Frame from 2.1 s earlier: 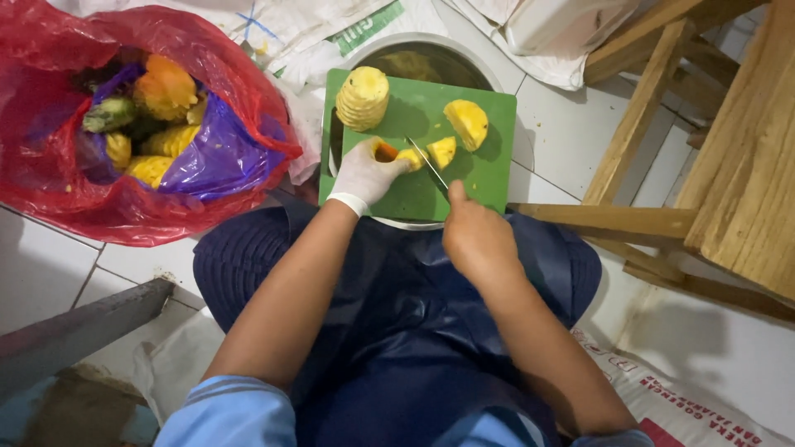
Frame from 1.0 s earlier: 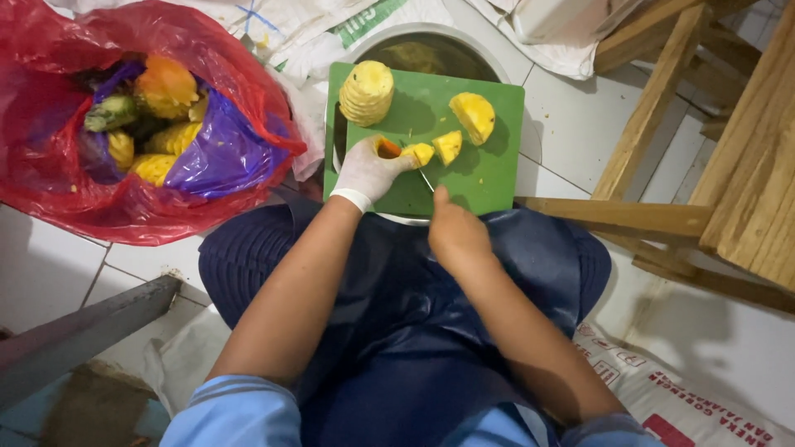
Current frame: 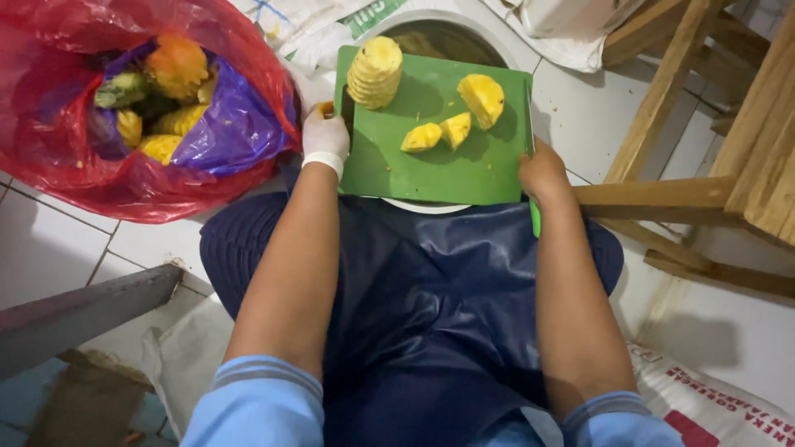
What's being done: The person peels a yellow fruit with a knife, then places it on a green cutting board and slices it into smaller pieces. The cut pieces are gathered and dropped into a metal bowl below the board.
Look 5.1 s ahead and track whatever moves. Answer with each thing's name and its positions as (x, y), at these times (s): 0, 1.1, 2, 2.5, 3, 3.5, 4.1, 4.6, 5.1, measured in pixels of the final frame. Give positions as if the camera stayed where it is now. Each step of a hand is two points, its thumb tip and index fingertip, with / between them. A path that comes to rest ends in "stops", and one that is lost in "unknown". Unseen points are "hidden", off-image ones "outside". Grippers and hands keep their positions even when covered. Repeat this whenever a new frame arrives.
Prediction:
green-handled knife: (532, 151) (591, 73) (529, 122) (535, 141) (487, 176) (462, 170) (461, 159) (456, 158) (466, 165)
green cutting board: (435, 127) (459, 62) (428, 120) stops
left hand: (338, 116)/(338, 103) (324, 68)/(336, 44) (334, 123)/(330, 103) (432, 163)/(426, 106) (428, 151)/(426, 128) (439, 145)/(417, 127) (439, 138)/(422, 130) (438, 139)/(421, 131) (424, 138)/(413, 128)
right hand: (516, 156)/(527, 143) (578, 78)/(571, 56) (528, 143)/(529, 114) (529, 157)/(530, 144) (488, 193)/(491, 180) (473, 194)/(473, 187) (487, 199)/(477, 175) (478, 193)/(469, 182) (480, 198)/(480, 196)

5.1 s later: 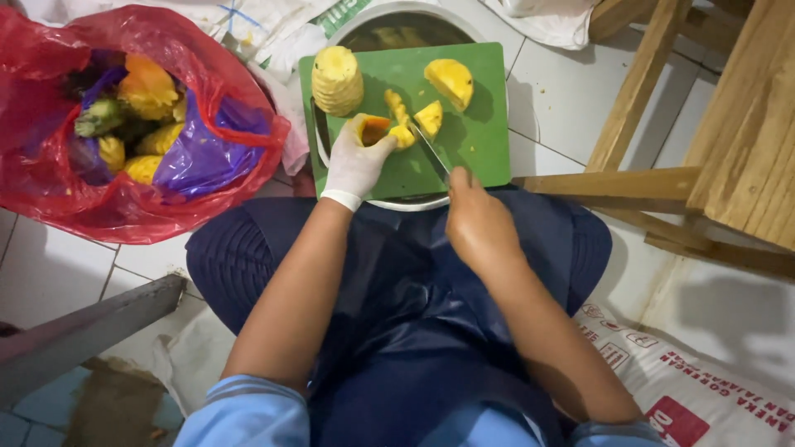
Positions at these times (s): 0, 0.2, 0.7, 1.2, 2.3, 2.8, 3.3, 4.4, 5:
green-handled knife: (440, 164) (423, 168) (417, 167) (414, 163) (505, 163) (495, 160) (414, 152) (417, 160) (404, 152)
small pineapple wedge: (400, 135) (397, 135) (400, 133) (403, 132) (403, 132) (386, 128) (375, 134) (385, 137) (384, 138)
left hand: (399, 137)/(388, 127) (396, 140)/(385, 137) (398, 138)/(387, 141) (399, 137)/(388, 141) (409, 153)/(407, 129) (394, 145)/(383, 124) (378, 150)/(366, 132) (382, 147)/(378, 132) (382, 149)/(374, 137)
right hand: (455, 197)/(456, 193) (437, 200)/(440, 196) (439, 206)/(436, 190) (435, 198)/(433, 182) (493, 162)/(497, 161) (492, 169)/(502, 150) (434, 186)/(430, 168) (432, 184)/(430, 170) (426, 194)/(421, 170)

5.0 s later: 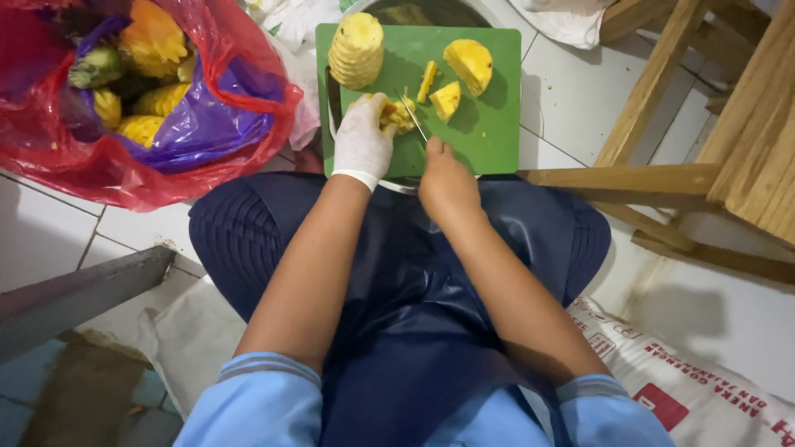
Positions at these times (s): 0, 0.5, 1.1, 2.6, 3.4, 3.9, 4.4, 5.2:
green-handled knife: (420, 132) (416, 129) (419, 135) (416, 135) (412, 142) (404, 143) (422, 140) (465, 165)
left hand: (396, 127)/(390, 113) (395, 130)/(390, 116) (395, 129)/(389, 117) (390, 127)/(384, 113) (385, 129)/(379, 120) (386, 125)/(378, 121) (383, 122)/(364, 107) (429, 84)/(437, 58)
right hand: (439, 176)/(436, 151) (436, 171)/(430, 153) (439, 178)/(434, 152) (437, 175)/(433, 155) (432, 178)/(432, 159) (425, 182)/(422, 167) (434, 171)/(437, 165) (475, 180)/(479, 183)

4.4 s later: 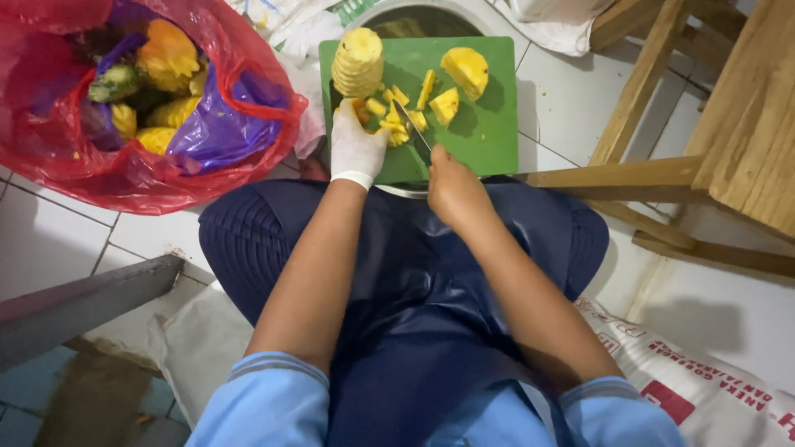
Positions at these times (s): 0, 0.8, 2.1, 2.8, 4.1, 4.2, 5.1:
green-handled knife: (421, 144) (462, 166) (432, 139) (425, 145) (425, 142) (432, 132) (420, 162)
small pineapple wedge: (445, 106) (445, 106) (445, 106) (445, 106) (445, 106) (445, 106) (364, 90)
left hand: (383, 128)/(365, 114) (426, 91)/(433, 67) (396, 133)/(398, 121) (379, 143)/(374, 137) (385, 141)/(372, 137) (389, 128)/(376, 119) (376, 111)/(367, 77)
right hand: (433, 173)/(436, 168) (472, 181)/(477, 183) (446, 160)/(449, 161) (453, 172)/(445, 164) (444, 169)/(443, 169) (453, 161)/(454, 165) (445, 178)/(451, 181)

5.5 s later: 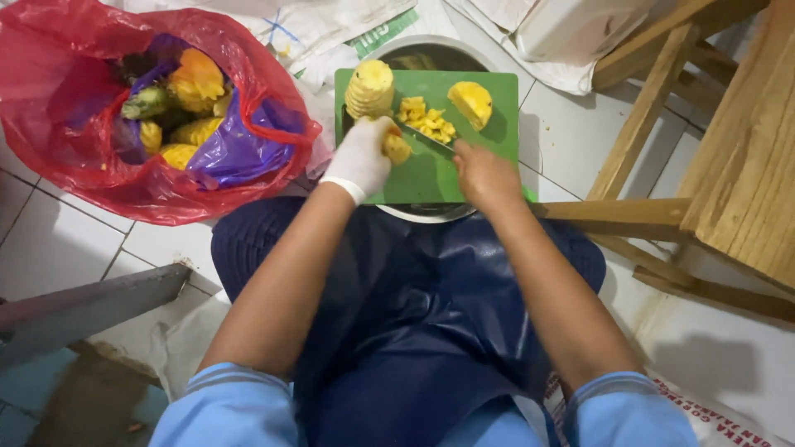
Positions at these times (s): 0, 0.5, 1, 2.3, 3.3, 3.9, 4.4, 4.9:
green-handled knife: (440, 145) (451, 166) (445, 164) (448, 196) (450, 178) (436, 183) (438, 179) (429, 183)
small pineapple wedge: (395, 147) (409, 142) (411, 142) (436, 145) (413, 152) stops
left hand: (383, 154)/(395, 137) (415, 162)/(396, 121) (417, 159)/(405, 129) (444, 142)/(437, 134) (410, 167)/(405, 146) (416, 170)/(404, 152) (410, 160)/(399, 157) (412, 160)/(402, 159)
right hand: (457, 160)/(455, 158) (458, 189)/(463, 188) (460, 191)/(462, 188) (465, 225)/(463, 210) (462, 207)/(465, 203) (456, 214)/(452, 208) (455, 217)/(458, 204) (449, 215)/(444, 204)

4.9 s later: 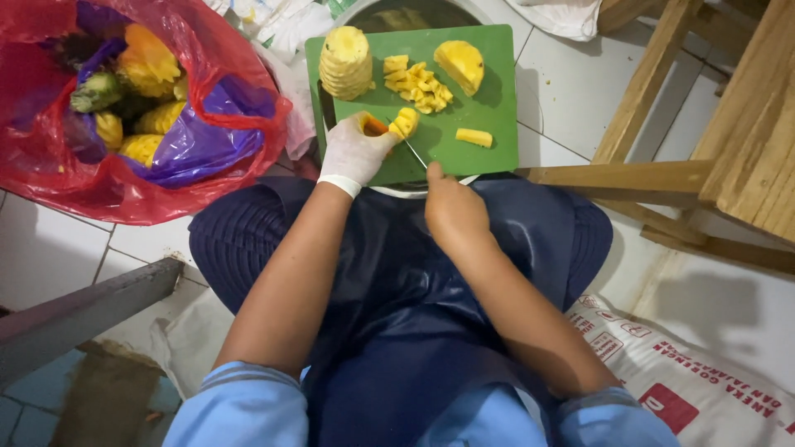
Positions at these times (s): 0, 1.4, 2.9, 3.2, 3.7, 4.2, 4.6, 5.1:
green-handled knife: (419, 158) (432, 142) (411, 136) (410, 135) (419, 130) (410, 138) (408, 139) (413, 146)
small pineapple wedge: (402, 123) (389, 122) (392, 130) stops
left hand: (398, 133)/(387, 133) (377, 126)/(375, 112) (398, 144)/(384, 122) (398, 141)/(381, 108) (396, 147)/(379, 123) stops
right hand: (442, 192)/(437, 180) (445, 179)/(446, 173) (432, 173)/(430, 156) (433, 174)/(430, 152) (438, 170)/(439, 150) (432, 178)/(431, 160) (429, 179)/(427, 156) (429, 173)/(433, 162)

